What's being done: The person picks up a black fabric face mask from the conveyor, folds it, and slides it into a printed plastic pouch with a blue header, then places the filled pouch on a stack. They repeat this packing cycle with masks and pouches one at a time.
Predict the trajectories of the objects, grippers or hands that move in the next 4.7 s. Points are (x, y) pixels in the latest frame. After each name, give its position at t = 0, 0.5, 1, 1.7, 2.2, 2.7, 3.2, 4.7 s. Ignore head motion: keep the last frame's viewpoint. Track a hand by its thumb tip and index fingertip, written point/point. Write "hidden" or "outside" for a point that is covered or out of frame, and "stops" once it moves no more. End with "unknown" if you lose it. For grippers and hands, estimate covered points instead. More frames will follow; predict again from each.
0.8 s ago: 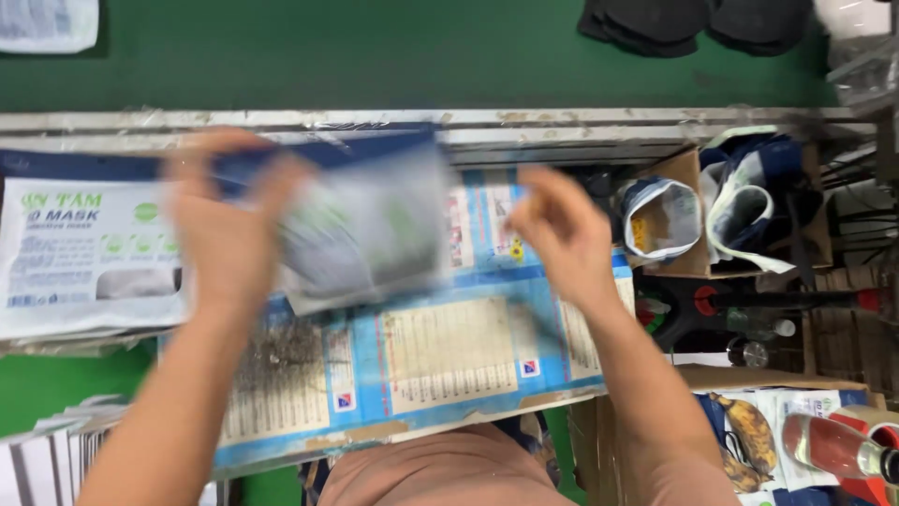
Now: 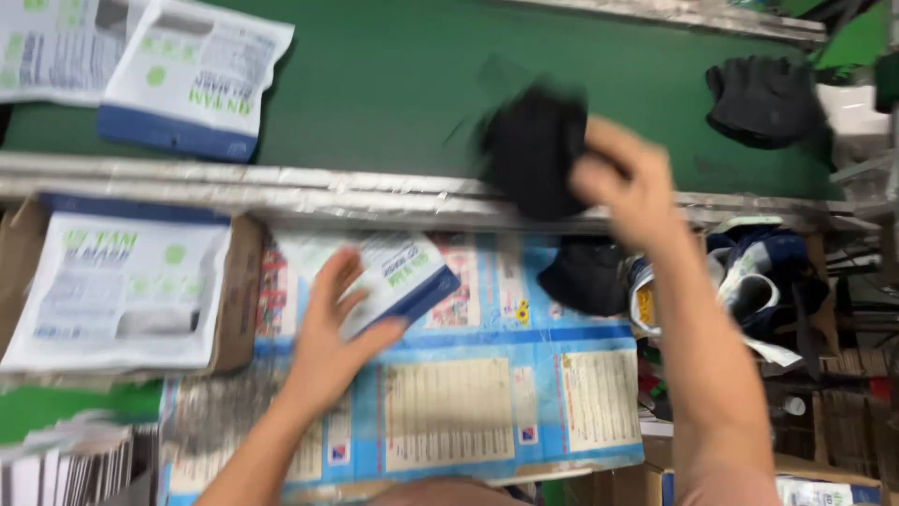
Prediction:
bunch of black face masks: (535, 152) (493, 394) (457, 415) (445, 395) (485, 384) (514, 375) (509, 436) hidden
white mask pouch with blue header: (379, 278) (379, 278) (379, 278) (372, 275) (371, 268) (411, 329) (419, 384) (480, 450)
left hand: (401, 322)/(366, 259) (446, 414)/(438, 339) (449, 410)/(453, 379) (401, 335)/(402, 325) (427, 327)/(424, 320) (438, 385)/(430, 385) (488, 455)/(486, 412) (484, 440)/(473, 429)
right hand: (577, 187)/(582, 151) (480, 391)/(488, 352) (472, 411)/(470, 370) (470, 392)/(467, 357) (485, 393)/(488, 356) (489, 372)/(498, 343) (505, 416)/(505, 389) (521, 448)/(529, 448)

